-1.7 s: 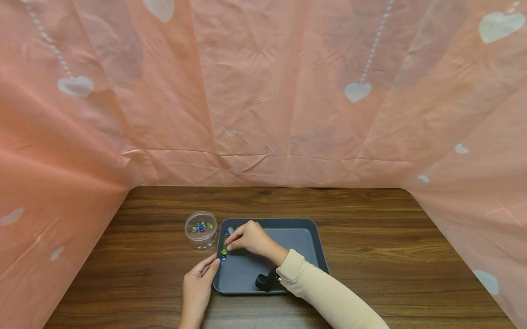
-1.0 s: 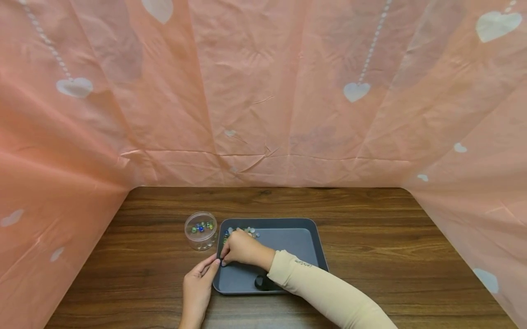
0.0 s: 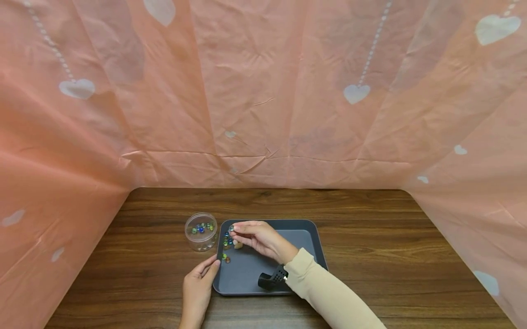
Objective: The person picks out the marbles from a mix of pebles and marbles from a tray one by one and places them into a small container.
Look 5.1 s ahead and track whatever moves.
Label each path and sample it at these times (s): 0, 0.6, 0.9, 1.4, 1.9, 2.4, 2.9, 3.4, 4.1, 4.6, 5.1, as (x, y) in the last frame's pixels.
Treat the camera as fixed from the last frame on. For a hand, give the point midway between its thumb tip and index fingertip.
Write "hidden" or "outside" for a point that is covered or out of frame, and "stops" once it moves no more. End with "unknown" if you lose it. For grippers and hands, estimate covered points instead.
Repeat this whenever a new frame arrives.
blue glass marble: (231, 229) (221, 223) (207, 222) (201, 227) hidden hidden hidden hidden hidden hidden hidden
clear yellowish marble: (228, 260) (228, 260) (228, 260) (228, 260) (228, 260) (228, 260) (228, 260) (228, 260) (230, 288) (225, 267) (220, 233)
right hand: (239, 228) (228, 221) (211, 222) (205, 226) (208, 230) (241, 275) (246, 284) (240, 287) (234, 292) (230, 269) (228, 237)

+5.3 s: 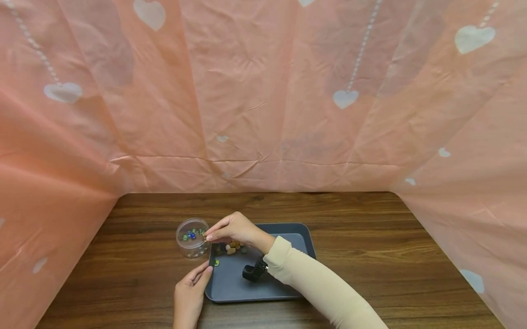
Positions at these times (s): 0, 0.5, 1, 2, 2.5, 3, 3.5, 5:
clear yellowish marble: (204, 236) (188, 237) hidden hidden hidden hidden hidden hidden
green glass marble: (217, 262) (217, 262) (217, 262) (217, 262) (216, 264) (211, 246) (205, 233) hidden
right hand: (210, 237) (194, 237) (200, 231) (221, 260) (219, 264) (217, 245) (212, 231) (229, 213)

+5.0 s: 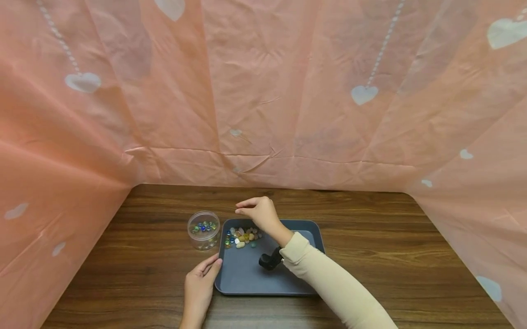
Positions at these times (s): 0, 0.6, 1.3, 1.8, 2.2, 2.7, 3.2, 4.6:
blue glass marble: (231, 239) (231, 239) (231, 239) (230, 238) (226, 223) (214, 218) (207, 221) hidden
right hand: (240, 208) (245, 227) (235, 238) (234, 237) (232, 221) (218, 217) (212, 220) (231, 242)

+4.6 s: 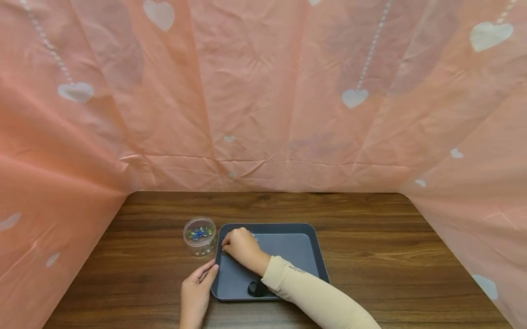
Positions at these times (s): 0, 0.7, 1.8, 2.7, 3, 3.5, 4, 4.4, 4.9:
yellow-green glass marble: (224, 249) (223, 246) (204, 229) hidden hidden hidden hidden hidden hidden
green glass marble: (224, 243) (224, 243) (224, 243) (224, 243) (224, 243) (224, 243) (224, 243) (224, 245) (218, 226)
right hand: (228, 247) (226, 244) (210, 227) (216, 222) (231, 224) (230, 239) (228, 244) (227, 244) (226, 224)

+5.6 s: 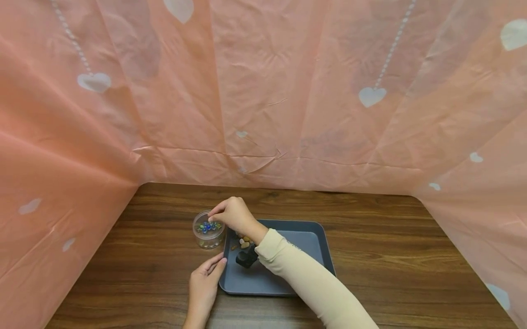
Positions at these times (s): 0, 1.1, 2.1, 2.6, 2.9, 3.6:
blue glass marble: (234, 235) (234, 235) (233, 234) (238, 227) (232, 218) (210, 223)
right hand: (213, 218) (244, 220) (236, 234) (244, 225) (239, 217) (215, 222)

